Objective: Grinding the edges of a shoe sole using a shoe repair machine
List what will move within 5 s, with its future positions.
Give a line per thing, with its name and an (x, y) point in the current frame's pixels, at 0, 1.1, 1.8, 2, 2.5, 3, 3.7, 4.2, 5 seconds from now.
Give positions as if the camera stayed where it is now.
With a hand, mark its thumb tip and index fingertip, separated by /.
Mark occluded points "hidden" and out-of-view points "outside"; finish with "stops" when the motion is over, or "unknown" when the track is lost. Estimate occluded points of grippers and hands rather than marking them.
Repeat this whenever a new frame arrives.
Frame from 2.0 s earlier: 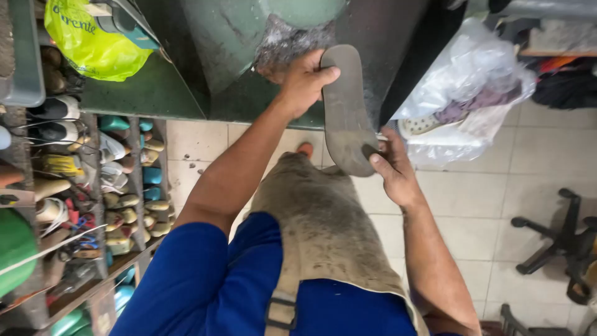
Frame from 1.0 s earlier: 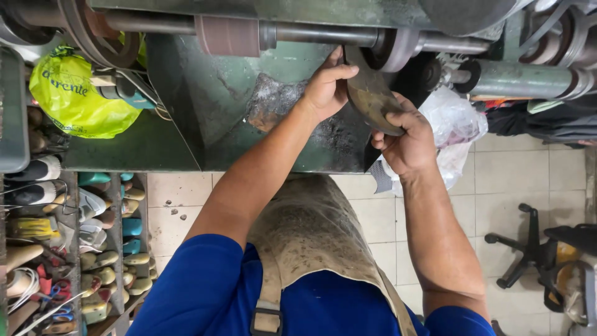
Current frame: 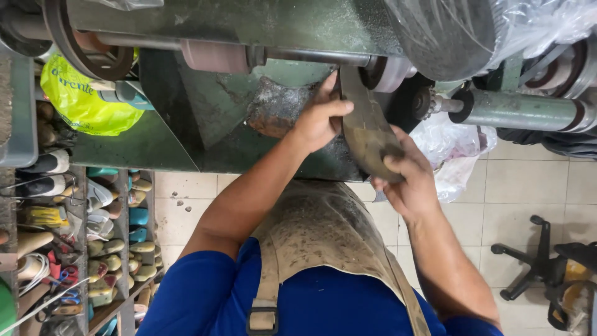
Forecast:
dark gray shoe sole: (362, 117) (363, 117) (375, 120) (374, 137) (384, 124) (375, 120) (379, 138) (362, 109) (365, 127)
left hand: (354, 105)/(348, 69) (355, 108)/(348, 68) (365, 116)/(361, 79) (361, 136)/(356, 89) (375, 126)/(372, 83) (370, 123)/(362, 80) (370, 143)/(364, 94) (360, 117)/(355, 74) (358, 126)/(350, 79)
right hand: (389, 162)/(386, 127) (390, 162)/(388, 126) (399, 162)/(398, 130) (396, 183)/(398, 146) (403, 168)/(407, 134) (394, 163)/(397, 129) (391, 187)/(399, 151) (381, 148)/(383, 118) (383, 168)/(386, 130)

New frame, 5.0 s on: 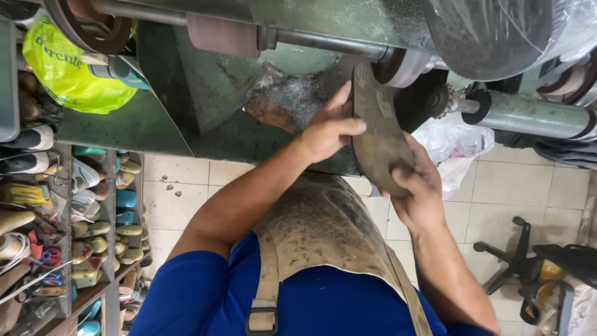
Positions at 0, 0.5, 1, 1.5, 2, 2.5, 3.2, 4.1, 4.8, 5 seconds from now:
dark gray shoe sole: (378, 129) (392, 136) (392, 114) (392, 103) (395, 101) (372, 133) (369, 101) (370, 93) (387, 115) (391, 120)
left hand: (371, 128)/(363, 79) (380, 138)/(378, 92) (383, 121)/(383, 78) (389, 115)/(388, 71) (394, 127)/(390, 88) (362, 150)/(366, 110) (369, 115)/(371, 81) (366, 115)/(371, 80) (380, 142)/(380, 88) (381, 146)/(383, 98)
right hand: (395, 173)/(399, 134) (407, 186)/(415, 148) (404, 158)/(413, 127) (404, 139)/(411, 113) (411, 143)/(414, 119) (383, 181)/(383, 158) (392, 157)/(387, 131) (396, 145)/(391, 119) (410, 179)/(411, 152) (411, 183)/(412, 158)

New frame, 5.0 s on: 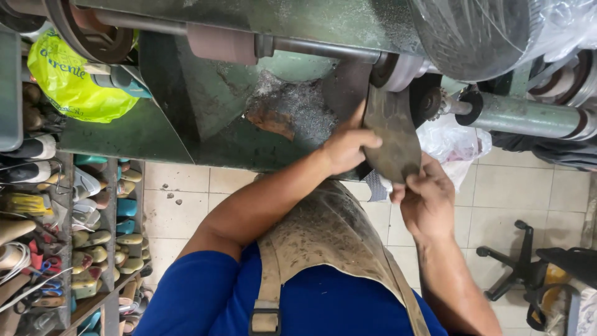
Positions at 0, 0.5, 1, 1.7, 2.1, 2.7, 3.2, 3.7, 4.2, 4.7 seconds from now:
dark gray shoe sole: (389, 119) (386, 109) (387, 114) (386, 147) (373, 117) (384, 139) (384, 100) (387, 105) (391, 107) (385, 116)
left hand: (380, 145)/(381, 97) (383, 134)/(378, 79) (378, 143)/(377, 87) (375, 166)/(371, 111) (365, 123)/(359, 74) (375, 146)/(368, 88) (378, 118)/(381, 77) (383, 131)/(381, 85) (388, 138)/(380, 87) (382, 150)/(374, 94)
right hand: (411, 181)/(412, 157) (409, 167)/(409, 141) (407, 174)/(408, 147) (410, 211)/(410, 179) (404, 180)/(399, 148) (412, 202)/(409, 165) (409, 153)/(406, 126) (411, 157)/(410, 131) (411, 164)/(412, 135) (403, 172)/(405, 143)

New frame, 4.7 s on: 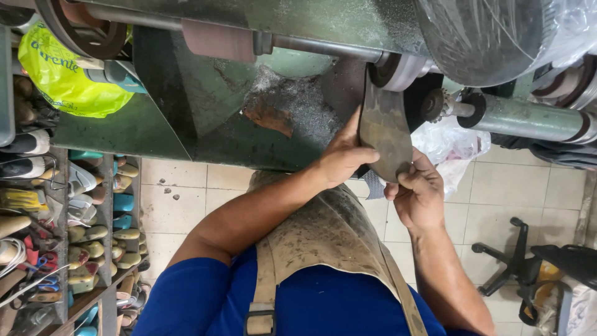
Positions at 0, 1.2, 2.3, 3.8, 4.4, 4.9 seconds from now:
dark gray shoe sole: (384, 121) (367, 96) (361, 80) (367, 73) (367, 82) (360, 67)
left hand: (381, 156)/(374, 99) (366, 123)/(358, 77) (366, 107)/(355, 69) (363, 87)/(344, 56) (364, 102)/(340, 65) (359, 79)/(335, 50)
right hand: (401, 179)/(404, 149) (388, 145)/(385, 120) (382, 119)/(381, 97) (384, 124)/(383, 102) (381, 142)/(378, 95) (371, 117)/(370, 89)

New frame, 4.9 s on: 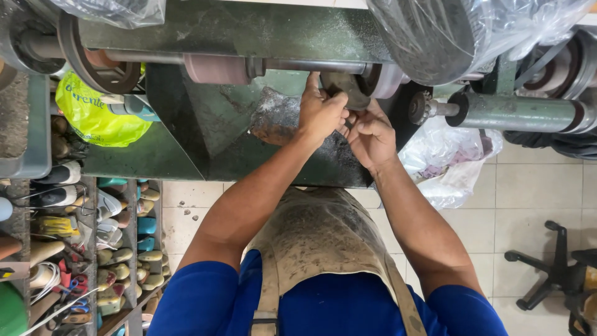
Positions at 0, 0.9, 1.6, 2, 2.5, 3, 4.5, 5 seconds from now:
dark gray shoe sole: (343, 84) (352, 98) (342, 88) (342, 85) (340, 89) (336, 84) (317, 118) (329, 112)
left hand: (345, 95)/(321, 71) (355, 117)/(328, 85) (347, 100)/(320, 77) (346, 98)/(317, 73) (343, 106)/(310, 77) (341, 94)/(312, 72) (330, 135)/(303, 102) (342, 131)/(309, 99)
right hand: (357, 129)/(353, 103) (370, 158)/(364, 113) (356, 140)/(351, 107) (354, 141)/(352, 103) (354, 153)/(350, 112) (351, 140)/(347, 107) (370, 133)/(354, 102) (367, 130)/(353, 94)

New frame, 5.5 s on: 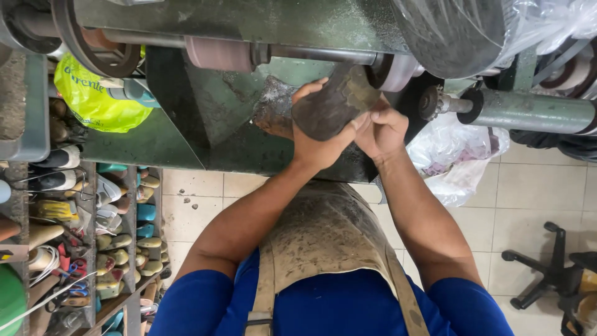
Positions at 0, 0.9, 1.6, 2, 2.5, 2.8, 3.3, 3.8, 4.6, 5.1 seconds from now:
dark gray shoe sole: (340, 100) (346, 115) (342, 130) (348, 115) (354, 107) (356, 119) (359, 108) (361, 100) (371, 110) (364, 105)
left hand: (355, 122)/(319, 88) (357, 141)/(324, 103) (346, 165)/(321, 120) (335, 141)/(329, 102) (349, 132)/(337, 99) (351, 148)/(338, 109) (357, 133)/(340, 97) (360, 125)/(342, 93) (362, 104)/(361, 81) (354, 101)/(350, 78)
right hand: (375, 118)/(355, 78) (381, 141)/(375, 93) (361, 120)/(361, 105) (358, 111)/(359, 95) (368, 116)/(367, 98) (368, 134)/(365, 104) (365, 133)/(362, 96) (369, 128)/(365, 99) (385, 148)/(376, 121) (375, 139)/(367, 115)

